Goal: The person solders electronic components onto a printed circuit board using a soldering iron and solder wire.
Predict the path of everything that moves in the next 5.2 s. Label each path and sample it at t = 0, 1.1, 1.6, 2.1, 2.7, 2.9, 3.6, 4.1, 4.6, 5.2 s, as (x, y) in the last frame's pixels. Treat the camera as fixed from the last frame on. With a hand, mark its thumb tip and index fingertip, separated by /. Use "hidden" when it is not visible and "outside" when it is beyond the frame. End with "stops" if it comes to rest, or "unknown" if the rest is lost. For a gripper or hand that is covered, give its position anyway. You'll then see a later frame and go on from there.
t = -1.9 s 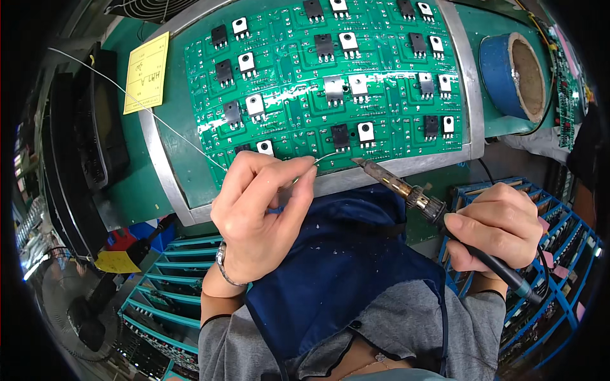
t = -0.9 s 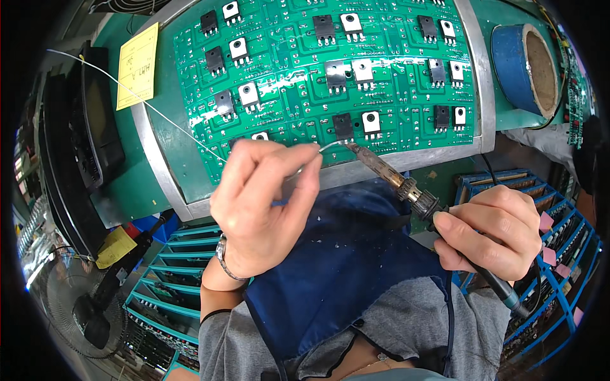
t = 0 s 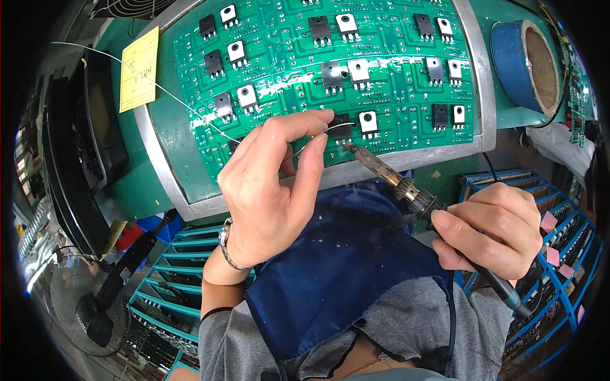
soldering iron: (428, 207) (450, 205) (448, 205) (447, 203) (446, 203) (454, 210) (437, 159) (429, 159) (429, 158) (459, 163)
solder wire: (200, 116) (211, 117) (212, 114) (210, 112) (224, 86) (210, 90) (175, 102) (178, 100) (177, 93) (188, 98)
left hand: (315, 141)/(314, 130) (334, 157)/(338, 143) (338, 156)/(345, 145) (338, 154)/(346, 144) (338, 139)/(344, 123) (326, 138)/(330, 122) (299, 122)/(296, 103) (303, 123)/(303, 104) (302, 120)/(301, 102) (319, 126)/(325, 101)
right hand: (431, 236)/(438, 220) (452, 235)/(461, 217) (449, 236)/(459, 216) (449, 236)/(458, 214) (451, 236)/(462, 214) (457, 245)/(469, 222) (448, 195)/(453, 165) (435, 194)/(443, 170) (438, 195)/(444, 167) (462, 200)/(474, 173)

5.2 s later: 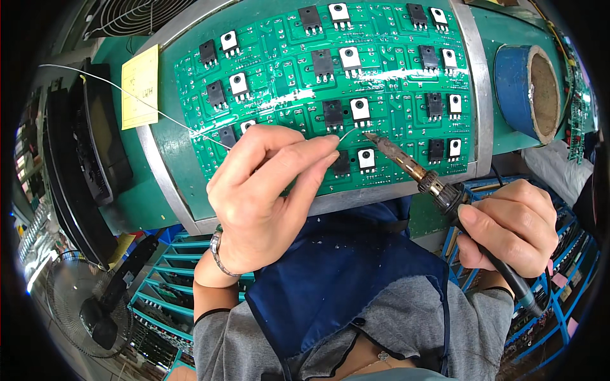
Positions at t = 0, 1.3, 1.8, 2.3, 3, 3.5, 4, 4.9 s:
soldering iron: (451, 201) (449, 189) (451, 191) (480, 180) (430, 142) (425, 142) (426, 143) (452, 143)
solder wire: (193, 130) (202, 86) (205, 85) (170, 71) (171, 74) (174, 70) (173, 63) (177, 89)
left hand: (321, 157)/(327, 137) (329, 122)/(336, 111) (332, 122)/(338, 110) (285, 102)/(293, 87) (287, 103)/(295, 85) (293, 105)/(301, 86) (292, 103)/(297, 82) (310, 104)/(327, 84)
right hand: (451, 234)/(463, 214) (455, 225)/(468, 196) (457, 231)/(472, 199) (482, 238)/(504, 190) (442, 192)/(453, 149) (436, 190)/(446, 148) (436, 192)/(445, 151) (461, 191)/(474, 150)

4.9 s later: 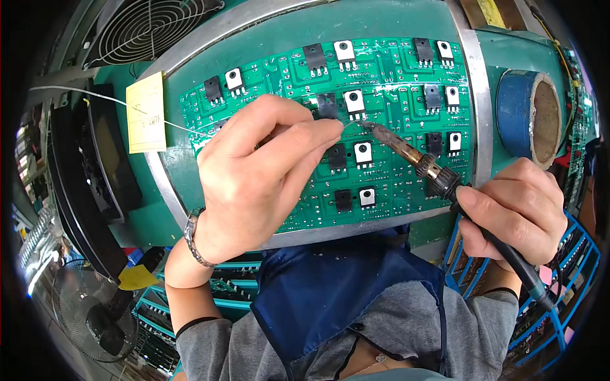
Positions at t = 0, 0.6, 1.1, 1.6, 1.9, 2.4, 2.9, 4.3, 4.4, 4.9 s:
soldering iron: (448, 184) (446, 181) (448, 180) (445, 181) (446, 182) (477, 174) (425, 127) (420, 126) (422, 131) (455, 136)
solder wire: (185, 130) (186, 121) (187, 117) (189, 108) (189, 108) (149, 103) (150, 116) (162, 96) stops
left hand: (315, 143)/(332, 126) (320, 141)/(337, 122) (316, 126)/(330, 111) (313, 100)/(326, 87) (315, 101)/(326, 87) (292, 88)/(299, 66) (280, 89)/(286, 71) (292, 67)/(296, 50) (291, 67)/(295, 51) (291, 67)/(291, 53)
right hand: (454, 227)/(468, 193) (452, 221)/(467, 188) (456, 222)/(467, 189) (453, 223)/(466, 188) (453, 224)/(468, 190) (474, 239)/(497, 187) (440, 169)/(451, 126) (434, 176)/(444, 132) (435, 181)/(446, 136) (464, 186)/(478, 142)

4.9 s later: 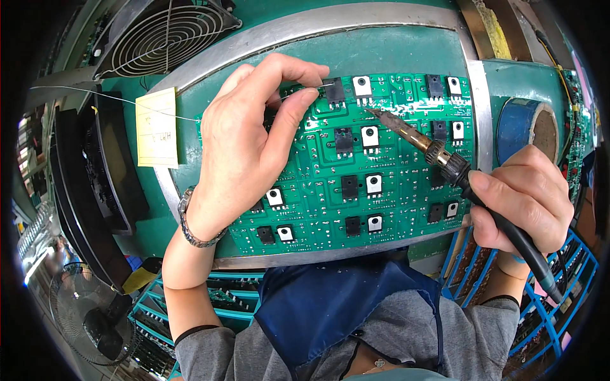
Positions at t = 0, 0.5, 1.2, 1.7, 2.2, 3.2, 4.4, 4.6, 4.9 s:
soldering iron: (458, 172) (453, 164) (457, 156) (459, 162) (487, 188) (467, 186) (502, 152) (500, 150) (495, 152)
solder wire: (179, 119) (187, 118) (191, 117) (178, 109) (152, 239) (146, 247) (260, 72) (264, 71) (268, 71)
left hand: (309, 96)/(311, 83) (327, 112)/(339, 99) (332, 111)/(342, 96) (312, 93)/(312, 83) (315, 296)/(323, 290) (250, 263)/(248, 258) (379, 101)/(388, 91) (381, 101)/(391, 91) (383, 105)/(392, 93)
right hand: (463, 217)/(479, 179) (462, 204)/(475, 170) (463, 199)/(478, 160) (465, 208)/(480, 169) (491, 218)/(504, 188) (490, 212)/(482, 177) (509, 185)/(517, 156) (506, 181)/(515, 155) (501, 189)/(510, 158)

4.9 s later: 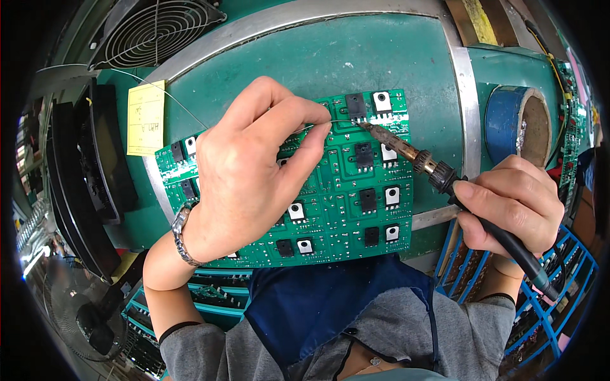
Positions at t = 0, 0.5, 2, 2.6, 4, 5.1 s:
soldering iron: (445, 179) (444, 180) (474, 188) (466, 180) (481, 197) (441, 225)
solder wire: (193, 115) (193, 115) (223, 80) (221, 100) (169, 214) (211, 160)
left hand: (312, 130)/(318, 119) (312, 127)/(319, 116) (366, 95)/(372, 78) (344, 132)/(360, 116) (354, 286)/(372, 275) (325, 188)/(333, 176)
right hand: (450, 223)/(463, 188) (447, 226)/(462, 188) (479, 227)/(490, 197) (470, 223)/(484, 189) (485, 246)/(501, 204) (445, 263)/(459, 236)

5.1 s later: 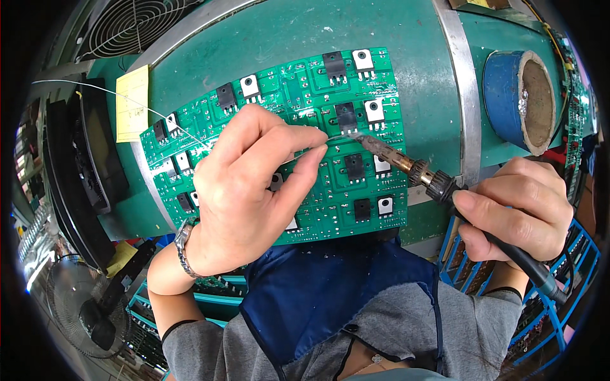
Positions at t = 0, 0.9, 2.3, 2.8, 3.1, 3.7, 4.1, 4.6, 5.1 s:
soldering iron: (443, 189) (457, 198) (470, 181) (480, 195) (470, 237) (438, 234) (438, 235) (437, 235) (457, 242)
solder wire: (181, 129) (173, 142) (200, 117) (181, 218) (184, 187) (198, 180) (202, 178) (198, 185) (206, 185)
left hand: (308, 154)/(313, 137) (295, 154)/(306, 135) (339, 145)/(359, 127) (340, 269)/(353, 260) (319, 234)/(326, 226) (324, 196)/(324, 189) (328, 191)/(332, 183) (316, 203)/(321, 191) (323, 206)/(331, 195)
right hand: (451, 236)/(466, 201) (466, 248)/(479, 209) (481, 232)/(491, 191) (485, 252)/(501, 203) (470, 300)/(490, 247) (444, 274)/(458, 247) (446, 271)/(458, 250) (445, 273)/(458, 248) (460, 282)/(473, 255)

